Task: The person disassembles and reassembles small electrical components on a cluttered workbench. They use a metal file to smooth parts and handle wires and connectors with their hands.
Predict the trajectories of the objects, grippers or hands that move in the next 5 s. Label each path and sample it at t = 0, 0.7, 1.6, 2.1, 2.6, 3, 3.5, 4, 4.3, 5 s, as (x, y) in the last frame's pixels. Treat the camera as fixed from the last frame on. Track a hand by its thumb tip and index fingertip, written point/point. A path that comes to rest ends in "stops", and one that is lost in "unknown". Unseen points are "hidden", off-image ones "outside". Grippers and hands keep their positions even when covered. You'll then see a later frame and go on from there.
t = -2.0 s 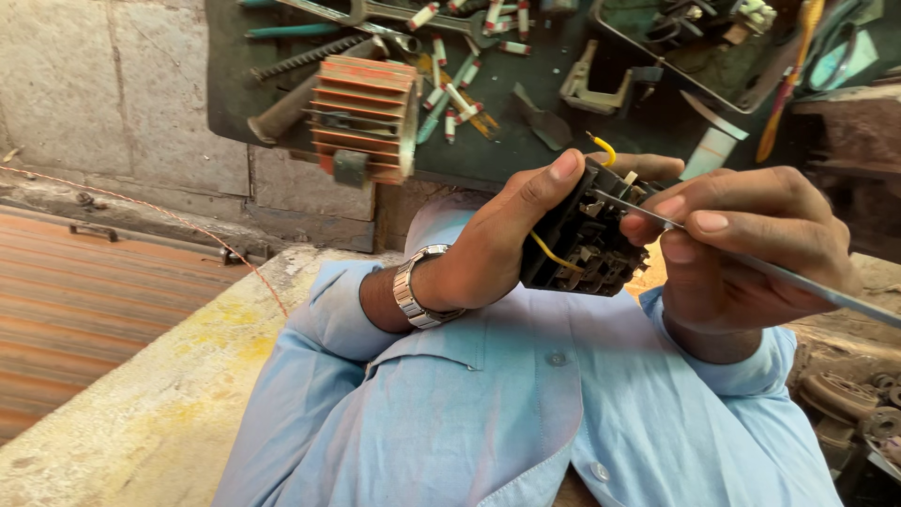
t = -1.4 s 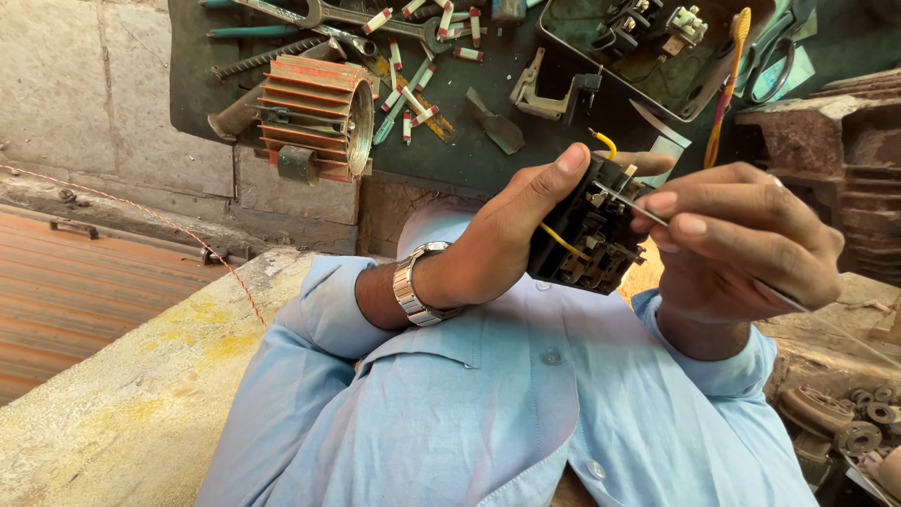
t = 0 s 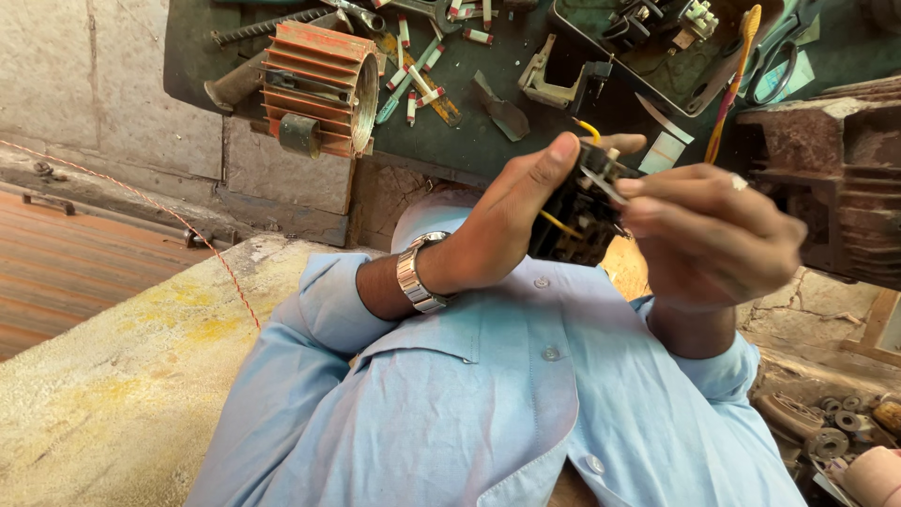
black relay block with yellow wire: (580, 208) (616, 236) (622, 235) (616, 210) (623, 206) (625, 195) (604, 194) (593, 192) (591, 174) (602, 171)
flat metal file: (614, 194) (794, 243) (788, 251) (817, 277) (819, 200) (804, 269) (747, 281) (766, 263) (776, 254) (775, 255)
left hand: (566, 140)/(639, 149) (593, 155)/(660, 130) (607, 158)/(672, 132) (592, 131)/(651, 112) (588, 131)/(647, 98) (577, 135)/(643, 80) (585, 103)/(645, 102) (560, 99)/(643, 113) (537, 94)/(623, 76) (557, 95)/(638, 79)
right hand: (630, 199)/(644, 188) (770, 243)/(765, 156) (766, 262)/(769, 178) (759, 289)/(784, 210) (785, 286)/(790, 212) (742, 283)/(752, 209) (679, 286)/(683, 235) (714, 252)/(704, 210) (743, 244)/(729, 199) (707, 225)/(700, 196)

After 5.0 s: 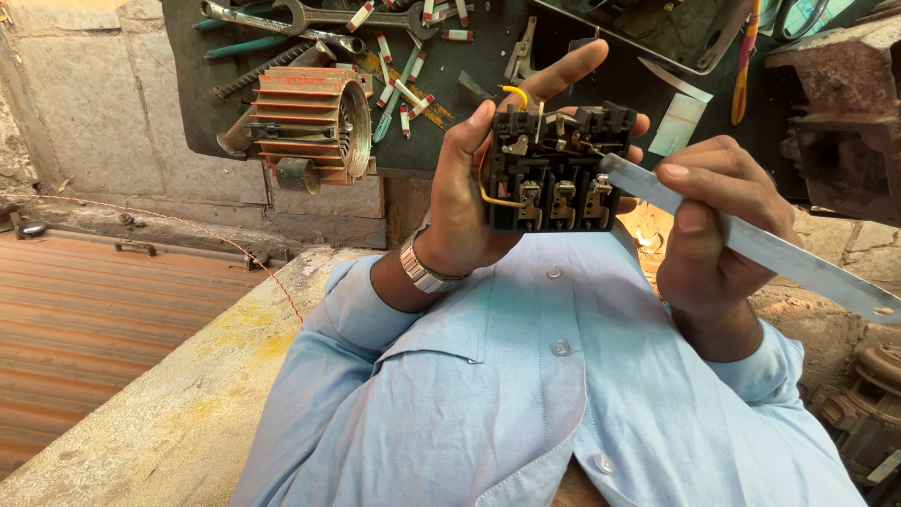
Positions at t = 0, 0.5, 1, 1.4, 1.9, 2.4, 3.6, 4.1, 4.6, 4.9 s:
black relay block with yellow wire: (559, 166) (527, 165) (504, 209) (515, 261) (161, 125) (189, 116) (440, 30) stops
flat metal file: (753, 239) (784, 143) (770, 146) (806, 172) (553, 99) outside stops
dark sandpaper scrap: (474, 87) (474, 87) (474, 87) (474, 87) (474, 87) (474, 87) (542, 114) hidden hidden hidden
metal switch box with terminals: (648, 17) (648, 17) (648, 17) (648, 17) (648, 17) (648, 17) (648, 17) (648, 17) (648, 17) outside
yellow and pink toothbrush: (746, 51) (746, 51) (746, 51) (746, 51) (746, 51) (746, 51) (746, 51) (769, 34) (795, 15) (813, 3)
beige U-shaped plastic bracket: (522, 54) (522, 54) (522, 54) (522, 54) (522, 54) (522, 54) (522, 54) (545, 52) (515, 51) (509, 26)
small black part with springs: (585, 55) (585, 55) (585, 55) (585, 55) (585, 55) (585, 55) (585, 55) (585, 55) (547, 114) (526, 98)
left hand: (485, 100)/(587, 56) (396, 142)/(509, 40) (344, 197)/(436, 6) (339, 265)/outside (36, 143)/(52, 33) (66, 102)/(127, 23) (426, 12)/outside (550, 63)/(522, 9) (497, 110)/(544, 57) (480, 80)/(504, 76)
right hand: (689, 206)/(679, 173) (812, 166)/(790, 138) (811, 163)/(785, 147) (808, 167)/(783, 155) (527, 133)/(522, 125) (439, 26)/outside (541, 136)/(541, 115) (724, 27)/(729, 10) (782, 9)/outside (717, 36)/outside

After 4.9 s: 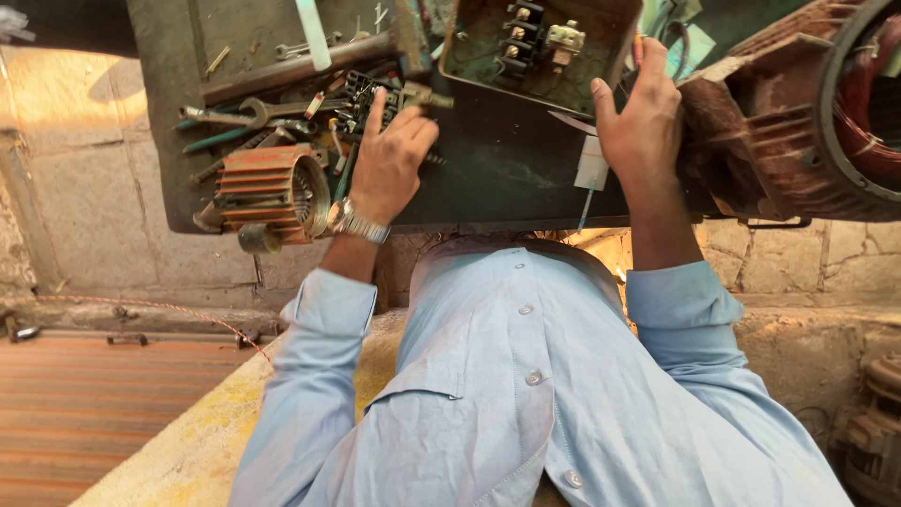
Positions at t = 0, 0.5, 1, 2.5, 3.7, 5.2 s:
dark sandpaper scrap: hidden hidden hidden hidden (738, 184) (612, 126)
metal switch box with terminals: (538, 42) (537, 21) hidden (526, 148) (557, 136) (492, 124)
yellow and pink toothbrush: (639, 51) (633, 60) (628, 69) stops
left hand: (413, 143)/(432, 137) (417, 172)/(437, 125) (474, 138)/(442, 78) (503, 177)/(529, 92) (607, 197)/(625, 161) (586, 169)/(570, 141)
right hand: (603, 81)/(640, 40) (626, 24)/(654, 7) unknown

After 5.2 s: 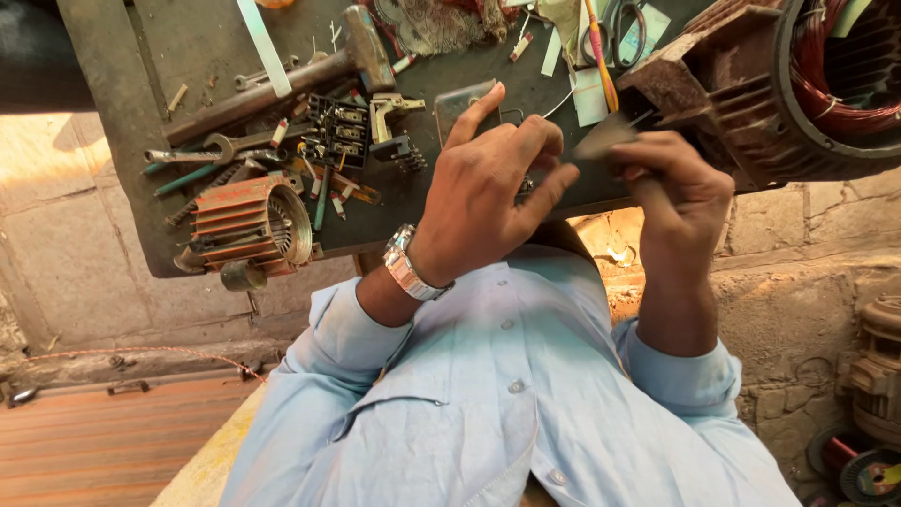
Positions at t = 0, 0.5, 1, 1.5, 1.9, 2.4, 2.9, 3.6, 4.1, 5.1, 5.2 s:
dark sandpaper scrap: (602, 138) (624, 66) (572, 167) (601, 171) (582, 186) (595, 159) (535, 176) (567, 203) (536, 197) (539, 150) (544, 144)
metal switch box with terminals: (472, 141) (467, 143) (468, 143) (483, 143) (492, 161) (479, 159) (467, 160) (475, 163) (489, 159) (491, 148) (496, 145)
left hand: (573, 173)/(554, 145) (582, 203)/(544, 119) (561, 168)/(562, 145) (586, 165)/(575, 149) (537, 145)/(541, 108) (499, 136)/(506, 112) (483, 135)/(487, 111) (495, 141)/(509, 113) (505, 139)/(519, 107) (525, 133)/(534, 101) (525, 131)/(536, 97)
right hand: (620, 176)/(619, 145) (528, 210)/(624, 87) (586, 175)/(587, 159) (603, 167)/(615, 164) (566, 170)/(578, 152) (585, 150)/(571, 155) (500, 169)/(508, 155) (556, 155)/(550, 137) (517, 156)/(520, 146) (526, 138)/(547, 115) (525, 141)/(552, 117)

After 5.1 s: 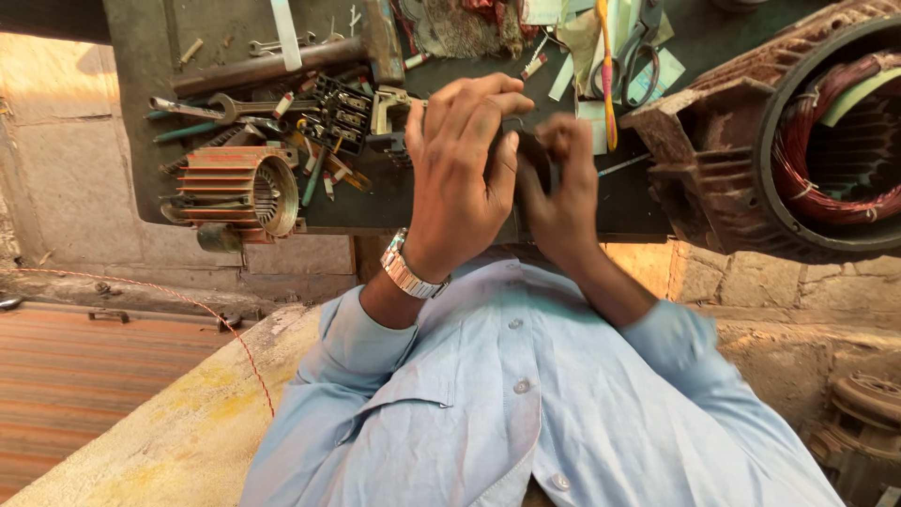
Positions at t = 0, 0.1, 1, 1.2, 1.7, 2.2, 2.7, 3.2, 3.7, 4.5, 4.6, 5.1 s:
dark sandpaper scrap: (532, 158) (537, 152) (549, 167) hidden hidden hidden hidden (522, 147) (516, 156) (530, 162) stops
metal switch box with terminals: (486, 148) (491, 145) (495, 151) (495, 151) (495, 151) (495, 151) (515, 178) (479, 163) (472, 169) (486, 159) stops
left hand: (513, 136)/(525, 105) (513, 134)/(527, 102) outside outside outside outside (547, 167)/(531, 99) (478, 127)/(478, 79) (470, 123)/(469, 86) (491, 118)/(488, 78) stops
right hand: (521, 143)/(545, 123) (519, 146)/(549, 126) (524, 155)/(539, 132) (524, 149)/(540, 130) (498, 158)/(530, 147) (514, 159)/(542, 152) (548, 146)/(550, 155) (507, 144)/(517, 140) (505, 147)/(529, 120) (517, 146)/(536, 121) stops

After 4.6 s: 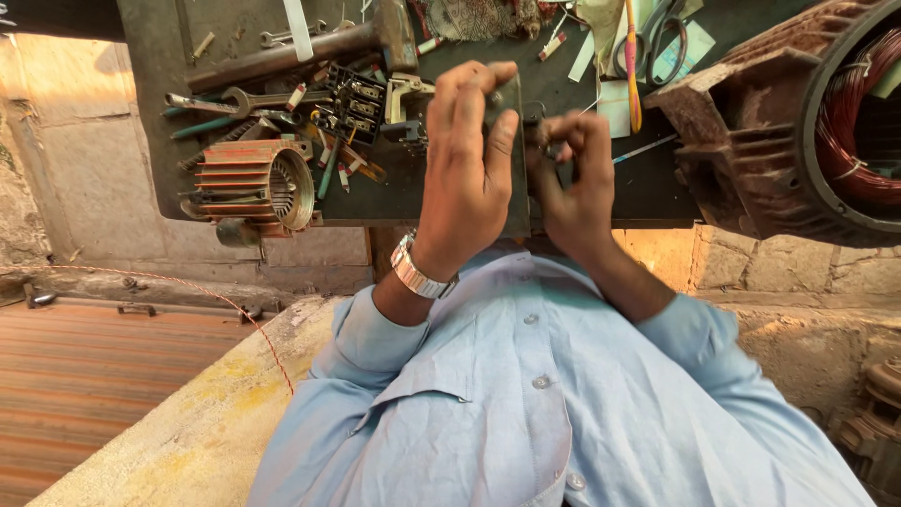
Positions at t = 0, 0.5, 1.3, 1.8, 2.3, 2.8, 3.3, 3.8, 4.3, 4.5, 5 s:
dark sandpaper scrap: (549, 152) (544, 155) (602, 113) (532, 155) hidden hidden hidden hidden hidden hidden hidden
metal switch box with terminals: (501, 149) (498, 156) (498, 144) (501, 145) (502, 149) (516, 146) (518, 138) (511, 151) (515, 157) (503, 159) (491, 155)
left hand: (510, 110)/(506, 67) (506, 108)/(500, 67) (503, 108)/(498, 70) (510, 108)/(506, 67) (506, 110)/(501, 67) (526, 106)/(520, 55) (530, 105)/(525, 58) (530, 115)/(525, 64) (538, 113)/(534, 61) (535, 110)/(531, 60) (532, 120)/(529, 74)
right hand: (533, 141)/(554, 116) (530, 134)/(553, 117) (589, 127)/(601, 81) (525, 158)/(524, 147) (513, 145)/(521, 132) (521, 139)/(529, 121) (520, 136)/(524, 119) (517, 146)/(521, 121) (526, 151)/(528, 120) (524, 157)/(526, 126) (519, 154)/(527, 124)

